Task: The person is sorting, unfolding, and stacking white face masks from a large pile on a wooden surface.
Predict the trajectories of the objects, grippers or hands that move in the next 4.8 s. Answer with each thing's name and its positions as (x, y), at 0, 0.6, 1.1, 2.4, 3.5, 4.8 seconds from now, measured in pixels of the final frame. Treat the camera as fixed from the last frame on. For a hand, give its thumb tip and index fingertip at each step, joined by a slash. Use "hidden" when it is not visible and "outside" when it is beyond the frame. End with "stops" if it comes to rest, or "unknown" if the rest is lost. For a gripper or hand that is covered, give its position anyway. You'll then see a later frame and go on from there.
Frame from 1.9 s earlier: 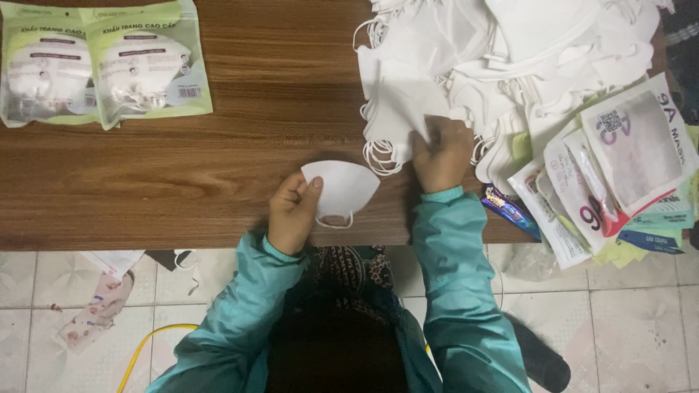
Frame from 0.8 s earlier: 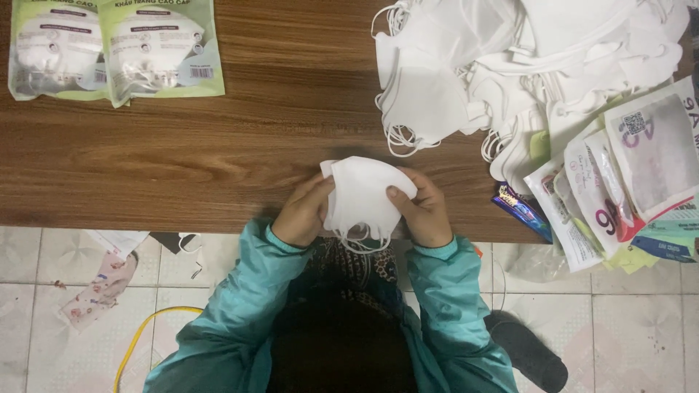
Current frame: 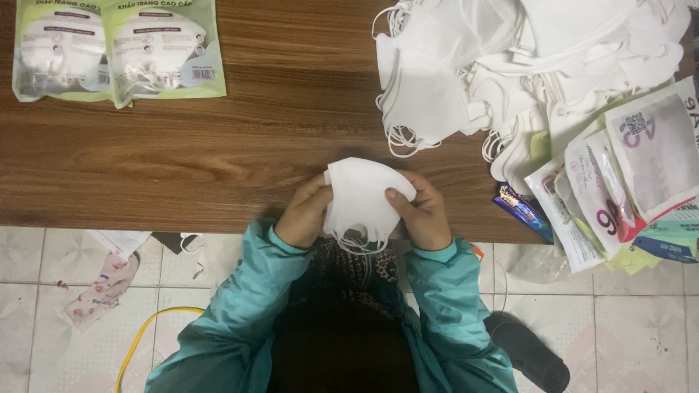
stack of white face masks: (360, 196) (359, 200) (359, 202) (346, 189) (348, 186) (354, 186)
white face mask: hidden hidden hidden hidden (423, 82) (359, 186)
left hand: (335, 184)/(349, 173) (308, 168)/(354, 163) (314, 165)/(354, 167) (333, 177)/(302, 142) (325, 164)/(328, 166) (325, 161)/(330, 155)
right hand: (391, 191)/(390, 176) (387, 193)/(388, 176) (392, 189)/(390, 176) (435, 123)/(466, 90) (422, 112)/(435, 97) (380, 169)/(382, 162)

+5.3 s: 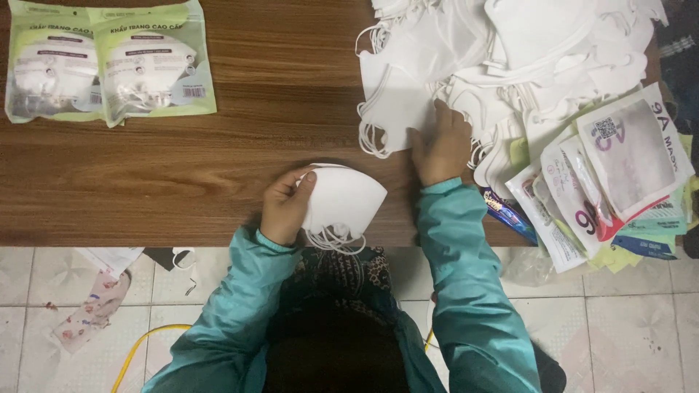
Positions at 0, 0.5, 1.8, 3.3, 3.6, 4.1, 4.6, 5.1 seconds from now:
stack of white face masks: (342, 198) (342, 198) (328, 200) (344, 202) (345, 202) (334, 202) (343, 201) (346, 200)
white face mask: (396, 107) (397, 112) (396, 162) hidden hidden hidden hidden hidden
white face mask: hidden hidden hidden (398, 161) (396, 162) (379, 194) (349, 199) hidden
left hand: (311, 176)/(314, 170) (309, 177)/(312, 170) (295, 177)/(297, 171) (313, 176)/(322, 174) (311, 176)/(322, 175) (310, 175)/(320, 174) (305, 172)/(324, 179) (311, 175)/(324, 174)
right hand: (412, 133)/(435, 102) (423, 128)/(430, 121) (417, 160)/(424, 154) (414, 166)/(438, 143) (417, 168)/(425, 165) (402, 183)/(410, 167) (371, 189)/(377, 176) (410, 148)/(421, 132)

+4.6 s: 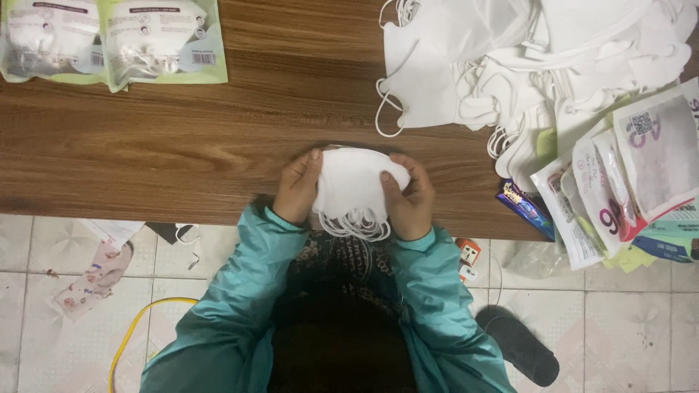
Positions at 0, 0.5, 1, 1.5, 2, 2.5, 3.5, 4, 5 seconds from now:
white face mask: (423, 90) (423, 90) (425, 89) (364, 177) hidden hidden hidden hidden hidden
white face mask: hidden hidden hidden (419, 46) (419, 46) (407, 49) (356, 187) hidden hidden
white face mask: hidden hidden hidden hidden hidden hidden (436, 36) (431, 33) (410, 140)
left hand: (315, 151)/(334, 158) (321, 154)/(334, 154) (320, 156)/(333, 156) (317, 153)/(330, 154) (326, 162)/(331, 154) (327, 167)/(330, 154) (317, 152)/(331, 148) (337, 168)/(336, 153) (331, 161)/(335, 150)
right hand: (385, 172)/(391, 158) (428, 130)/(442, 113) (454, 115)/(461, 110) (408, 178)/(409, 170) (413, 135)/(417, 132) (434, 66)/(451, 40) (364, 165)/(362, 157) (435, 64)/(440, 42) (412, 161)/(442, 129)

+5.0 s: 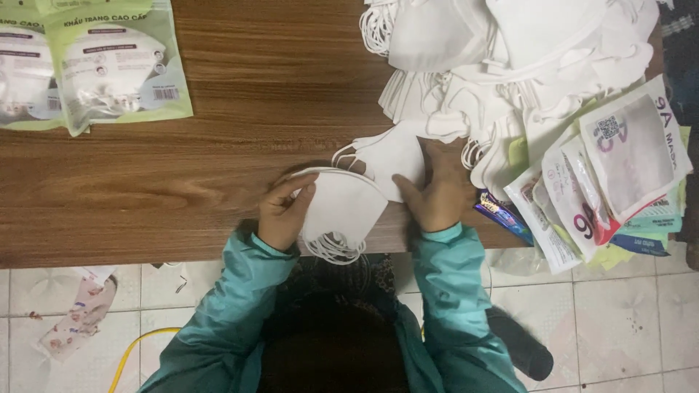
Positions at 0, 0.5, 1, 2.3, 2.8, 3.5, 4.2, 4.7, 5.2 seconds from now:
white face mask: (391, 158) (426, 177) (344, 213) hidden hidden hidden hidden hidden hidden
white face mask: hidden (394, 152) (394, 152) (392, 200) (344, 212) hidden hidden hidden hidden
white face mask: (431, 35) (431, 35) (431, 35) (431, 35) (431, 35) (428, 35) (335, 72) (335, 72) (293, 113)
small bunch of white face masks: hidden hidden hidden hidden hidden hidden (402, 149) (420, 130) (418, 139)
right hand: (394, 179)/(422, 146) (461, 173)/(469, 165) (363, 195)/(368, 190) (418, 187)/(427, 178) (364, 185)/(365, 182) (417, 78)/(445, 50) (419, 138)/(426, 137) (373, 135)/(380, 118) (296, 107)/(308, 63)

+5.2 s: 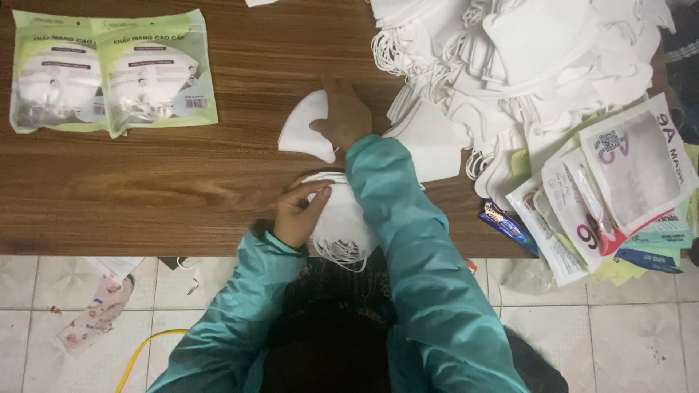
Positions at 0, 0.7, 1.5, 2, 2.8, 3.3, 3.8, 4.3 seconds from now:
stack of white face masks: (337, 212) (348, 212) (360, 218) (352, 214) (346, 215) (358, 215) stops
white face mask: (308, 127) (394, 213) (365, 224) hidden hidden hidden hidden hidden
white face mask: hidden hidden hidden (427, 150) (407, 220) (362, 220) hidden hidden
left hand: (329, 190)/(331, 183) (338, 185)/(341, 176) (336, 211)/(345, 196) (317, 200)/(326, 189) (323, 198)/(328, 188) (320, 196)/(334, 185) (316, 197)/(327, 184) (316, 196)/(327, 184)
right hand: (311, 122)/(324, 83) (406, 207)/(420, 199) (375, 222)/(382, 215) (432, 174)/(481, 149) (445, 212)/(452, 205) (395, 212)/(398, 207) (419, 179)/(434, 172) (431, 171)/(456, 154)

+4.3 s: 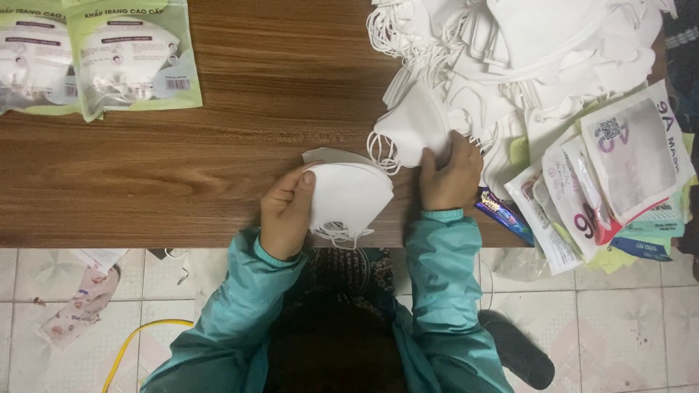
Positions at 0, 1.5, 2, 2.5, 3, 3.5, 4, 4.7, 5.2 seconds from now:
white face mask: (417, 128) (415, 127) (420, 140) (354, 191) (350, 192) hidden hidden hidden hidden
white face mask: hidden hidden hidden (418, 127) (418, 127) (415, 128) (417, 132) (350, 193) hidden
right hand: (426, 151)/(452, 133) (424, 154)/(439, 144) (443, 152)/(460, 139) (381, 184)/(386, 167) (378, 184)/(384, 168) (421, 150)/(451, 126) (442, 144)/(448, 142) (372, 180)/(375, 176) (417, 152)/(446, 131)

